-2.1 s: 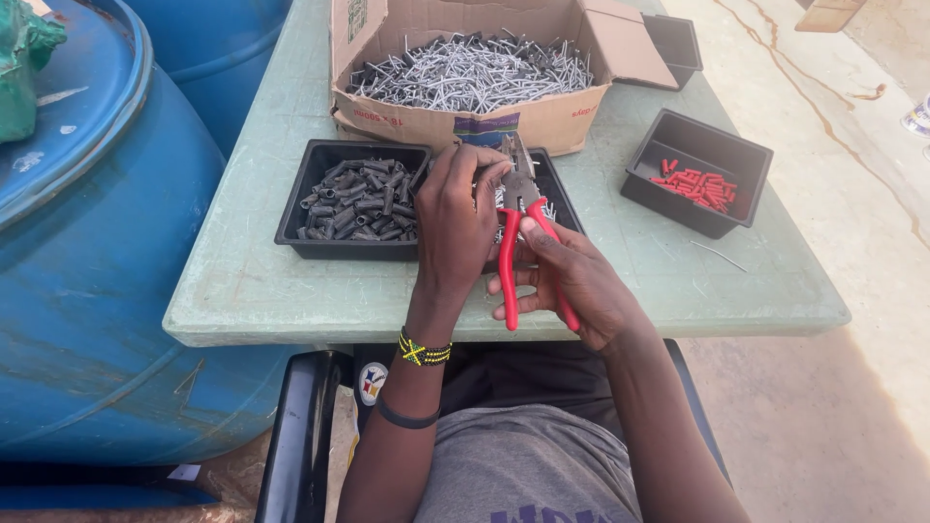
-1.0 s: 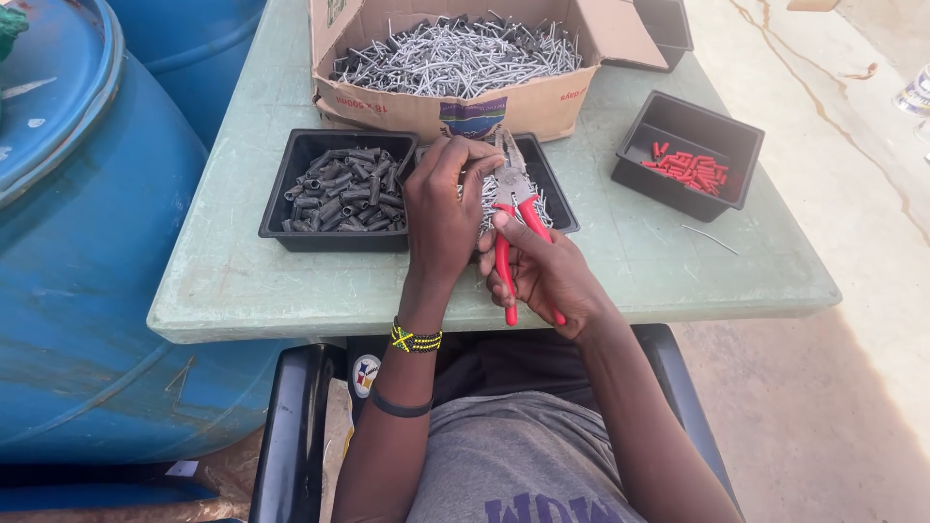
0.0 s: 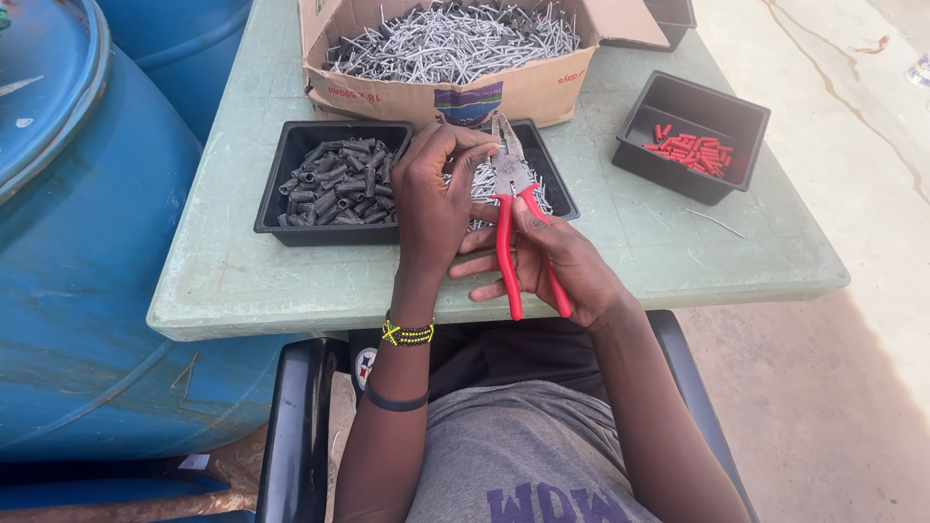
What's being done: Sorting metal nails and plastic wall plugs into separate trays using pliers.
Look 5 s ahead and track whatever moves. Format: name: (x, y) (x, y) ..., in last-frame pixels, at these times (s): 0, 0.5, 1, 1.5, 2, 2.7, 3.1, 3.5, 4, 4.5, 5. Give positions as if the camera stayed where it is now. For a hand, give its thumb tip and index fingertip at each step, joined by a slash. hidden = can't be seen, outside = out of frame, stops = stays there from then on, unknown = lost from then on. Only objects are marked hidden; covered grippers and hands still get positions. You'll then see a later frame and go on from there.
red-handled pliers: (516, 202) (516, 202) (528, 199) (519, 206) (551, 193) (553, 188) (561, 187) (561, 187) (553, 192) stops
left hand: (489, 138)/(492, 143) (493, 139)/(493, 147) (472, 129)/(473, 138) (480, 137)/(474, 145) (495, 161)/(495, 174) (490, 147)/(492, 149) (436, 32)/(455, 26) (403, 47)/(432, 44) (419, 69)/(430, 46) (424, 11)/outside (454, 44)/(461, 47)
right hand: (512, 201)/(460, 214) (511, 213)/(471, 210) (527, 198)/(479, 207) (527, 198)/(478, 216) (554, 186)/(504, 194) (556, 185)/(510, 194) (562, 180)/(516, 192) (562, 179)/(515, 192) (554, 186)/(508, 197) stops

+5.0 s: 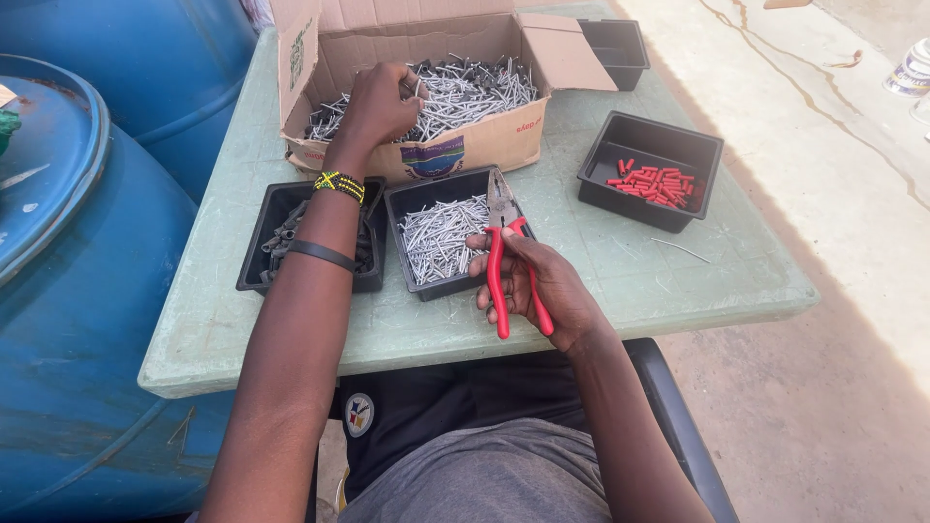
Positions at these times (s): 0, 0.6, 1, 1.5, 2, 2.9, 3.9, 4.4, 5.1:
red-handled pliers: (506, 235) (506, 235) (504, 235) (503, 235) (492, 244) (473, 245) (469, 249) (462, 255) (456, 253)
silver metal nail: hidden (416, 91) (424, 70) (422, 76) (424, 111) (429, 205) (433, 215) (451, 216) (451, 198)
left hand: (419, 102)/(426, 104) (421, 108)/(424, 87) (430, 81)/(427, 77) (425, 83)/(433, 55) (452, 98)/(448, 94) (412, 210)/(408, 215) (411, 213)/(415, 225) (427, 218)/(427, 223) (544, 351)/(539, 327)
right hand: (506, 229)/(467, 242) (505, 228)/(465, 242) (504, 229)/(466, 243) (504, 230)/(464, 243) (489, 277)/(452, 246) (480, 290)/(445, 240) (475, 291)/(446, 256) (467, 283)/(446, 280) (474, 235)/(460, 242)

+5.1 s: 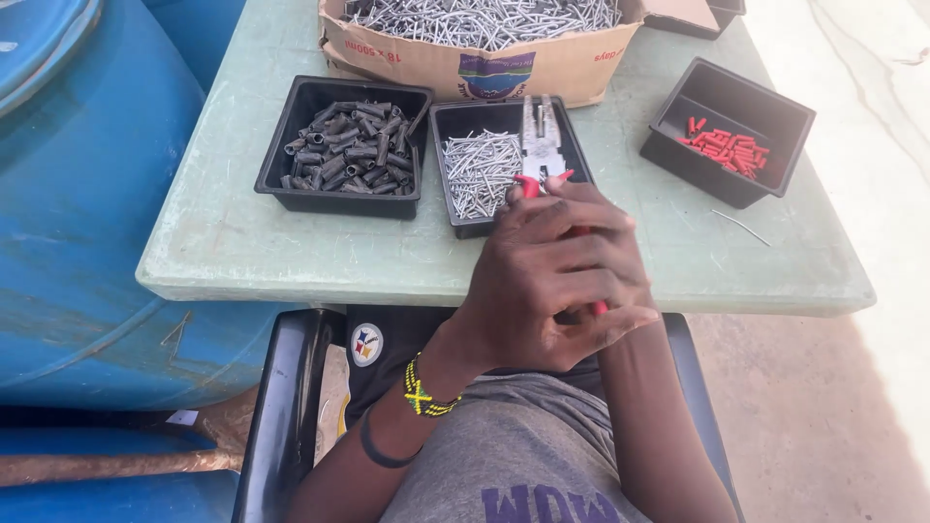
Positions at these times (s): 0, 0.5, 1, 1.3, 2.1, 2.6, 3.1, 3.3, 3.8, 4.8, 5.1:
red-handled pliers: (545, 186) (533, 190) (542, 191) (559, 188) (523, 199) (544, 188) (550, 190) (551, 190) (552, 188) (571, 185) (577, 176)
silver metal nail: (541, 121) (544, 126) (567, 128) (553, 131) (514, 138) (534, 105) (544, 104) (542, 101) hidden hidden hidden
left hand: (655, 314)/(643, 286) (641, 361)/(576, 327) (656, 357)/(593, 339) (647, 326)/(612, 329) (503, 135)/(511, 135) (522, 103)/(523, 104) (528, 107)/(528, 134) (522, 102)/(528, 145) (502, 80)/(499, 95) outside (558, 36)/(561, 31)
right hand: (557, 169)/(539, 175) (504, 237)/(493, 235) (519, 226)/(499, 216) (523, 232)/(501, 218) (505, 187)/(471, 204) (546, 180)/(496, 185) (549, 182)/(506, 185) (550, 179)/(504, 183) (564, 175)/(499, 166) (560, 198)/(525, 156) (564, 196)/(536, 152)

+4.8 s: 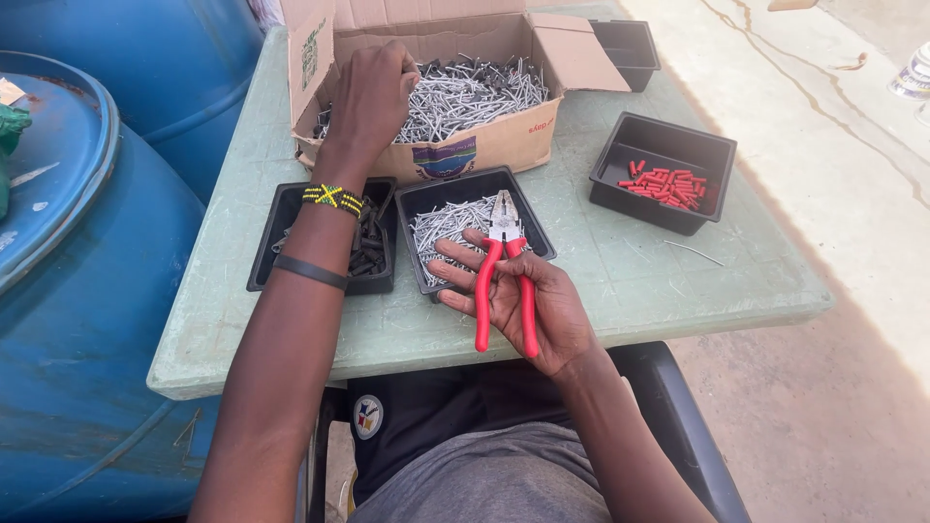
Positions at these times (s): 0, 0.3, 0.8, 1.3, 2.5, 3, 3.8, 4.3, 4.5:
silver metal nail: hidden (498, 142) (489, 166) (504, 187) (495, 206) (496, 203) (496, 204) (499, 211) (501, 211)
left hand: (415, 78)/(409, 85) (471, 136)/(470, 133) (455, 157)/(459, 163) (448, 198)/(476, 197) (438, 208)/(463, 217) (444, 213)/(472, 215) (586, 355)/(579, 356) (591, 389)/(532, 386) (609, 391)/(529, 388)
right hand: (496, 265)/(464, 233) (495, 265)/(470, 228) (499, 260)/(477, 225) (507, 262)/(484, 222) (491, 291)/(471, 267) (503, 288)/(479, 260) (496, 258)/(494, 259) (494, 231)/(485, 269) (499, 235)/(496, 271)

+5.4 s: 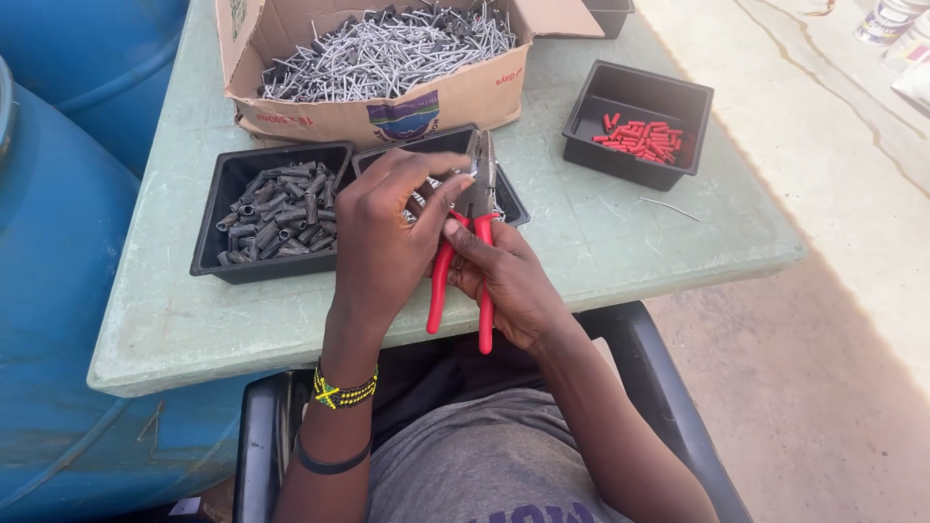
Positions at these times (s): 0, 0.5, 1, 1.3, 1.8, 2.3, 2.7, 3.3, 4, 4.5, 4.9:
red-handled pliers: (472, 224) (466, 231) (473, 234) (461, 232) (453, 241) (446, 257) (447, 254) (455, 234) (464, 238) (459, 237) (448, 242)
silver metal nail: (474, 171) (445, 156) (438, 160) (435, 156) (428, 160) (405, 191) hidden hidden hidden hidden hidden
silver metal nail: hidden hidden hidden hidden hidden hidden hidden hidden hidden outside (426, 135)
left hand: (464, 176)/(460, 155) (426, 146)/(428, 147) (418, 135)/(422, 131) (423, 131)/(420, 132) (411, 122)/(419, 122) (420, 129)/(427, 114) (482, 169)/(478, 146) (392, 111)/(403, 113) (316, 13)/(302, 9) outside (422, 133)/(409, 114)
right hand: (449, 218)/(434, 223) (445, 221)/(421, 237) (478, 211)/(459, 220) (453, 227)/(422, 234) (437, 249)/(406, 236) (436, 251)/(393, 276) (440, 239)/(398, 261) (473, 273)/(395, 225) (441, 240)/(401, 250) (440, 251)/(398, 241) (437, 279)/(403, 231)

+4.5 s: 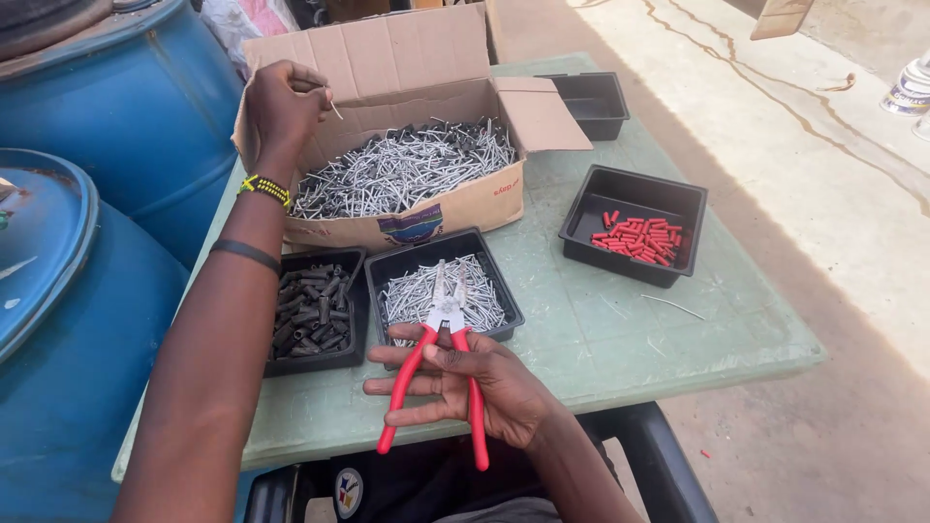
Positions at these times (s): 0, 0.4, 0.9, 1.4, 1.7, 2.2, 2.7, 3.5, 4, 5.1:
red-handled pliers: (445, 336) (436, 340) (430, 348) (440, 338) (453, 341) (509, 308) (429, 301) (456, 274) (472, 293) (463, 288)
silver metal nail: (334, 108) (412, 249) (413, 306) (461, 286) (489, 274) (536, 255) (428, 258) (479, 227) (494, 253) (466, 230)
left hand: (333, 95)/(327, 85) (408, 247)/(398, 232) (403, 297)/(404, 295) (458, 391)/(469, 394) (472, 368)/(472, 347) (515, 422)/(444, 304) (433, 344)/(389, 292) (442, 320)/(417, 301) (448, 333)/(427, 308) (476, 372)/(455, 346)
right hand: (423, 351)/(390, 339) (422, 377)/(396, 328) (414, 353)/(395, 348) (456, 329)/(458, 342) (458, 311)/(433, 315) (497, 292)/(477, 272) (375, 291)/(360, 311) (383, 274)/(396, 295) (402, 274)/(391, 303) (404, 277)/(408, 332)

